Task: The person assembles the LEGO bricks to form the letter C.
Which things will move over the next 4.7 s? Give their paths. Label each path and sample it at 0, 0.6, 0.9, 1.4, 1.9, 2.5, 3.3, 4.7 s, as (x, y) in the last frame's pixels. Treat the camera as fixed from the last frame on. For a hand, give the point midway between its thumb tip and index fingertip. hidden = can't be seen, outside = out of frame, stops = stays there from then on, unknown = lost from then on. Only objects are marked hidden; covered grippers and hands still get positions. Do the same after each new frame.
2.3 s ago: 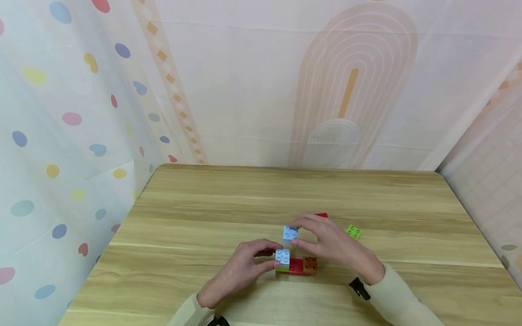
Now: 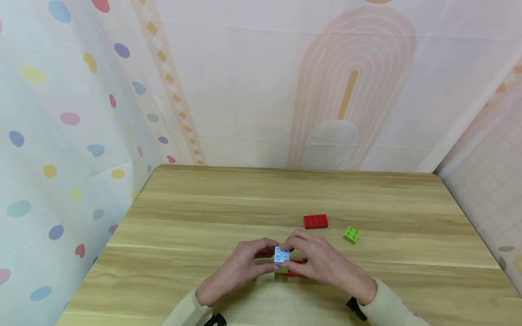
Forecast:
right hand: (269, 258) (269, 256) (277, 250) (300, 243) (325, 231) (337, 224) (337, 230) (337, 234)

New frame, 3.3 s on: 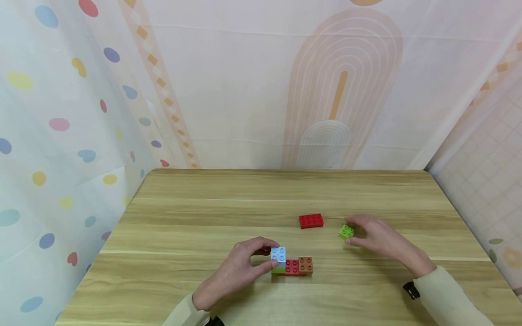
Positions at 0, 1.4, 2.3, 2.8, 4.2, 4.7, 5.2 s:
red rectangular brick: (311, 221) (311, 221) (311, 221) (310, 221) (318, 228) (316, 231) (313, 234)
right hand: (332, 229) (333, 233) (303, 218) (293, 220) (299, 226) (297, 228) (293, 231)

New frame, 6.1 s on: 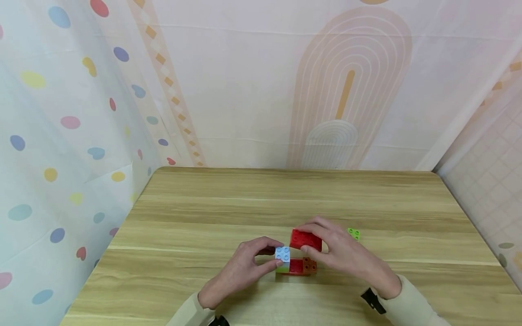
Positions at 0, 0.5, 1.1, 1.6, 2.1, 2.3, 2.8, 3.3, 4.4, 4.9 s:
red rectangular brick: (306, 241) (300, 246) (298, 250) stops
right hand: (285, 239) (281, 246) (278, 249) (278, 252) (278, 253) (278, 250) (294, 239) (316, 228) (336, 232) (337, 233)

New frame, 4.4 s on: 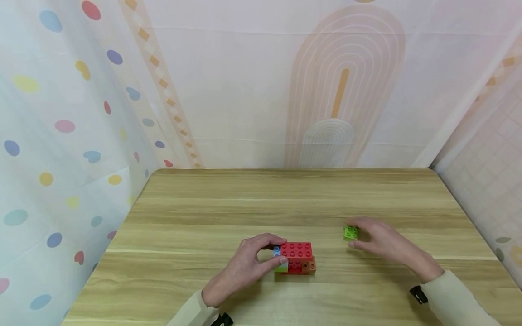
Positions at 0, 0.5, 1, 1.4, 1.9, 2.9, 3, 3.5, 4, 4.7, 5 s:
lime green square brick: (351, 234) (351, 234) (347, 234) (342, 237) (334, 242) (317, 256) stops
right hand: (334, 231) (335, 232) (332, 233) (327, 236) (319, 241) (300, 254) (298, 255) (294, 254) (295, 253) (295, 254) (293, 250)

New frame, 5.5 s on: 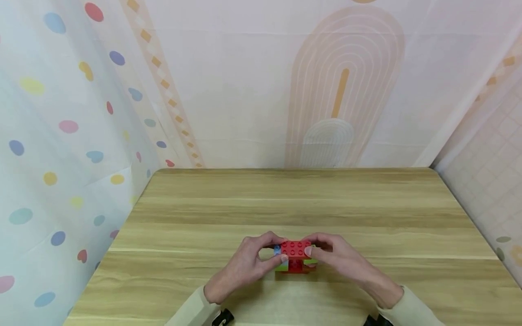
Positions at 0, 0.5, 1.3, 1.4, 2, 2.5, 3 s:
light blue square brick: (278, 252) (278, 252) (278, 252) (278, 252) (278, 253) (278, 241) (277, 233)
red rectangular brick: (296, 249) (296, 249) (296, 249) (296, 249) (296, 250) (295, 237) (292, 226)
lime green square brick: (312, 257) (314, 256) (314, 251) (314, 251) (314, 252) (310, 246) (306, 236)
left hand: (276, 249) (276, 250) (275, 249) (275, 250) (267, 250) (268, 242) (266, 231)
right hand: (291, 245) (293, 240) (292, 242) (292, 247) (294, 249) (294, 236) (291, 225)

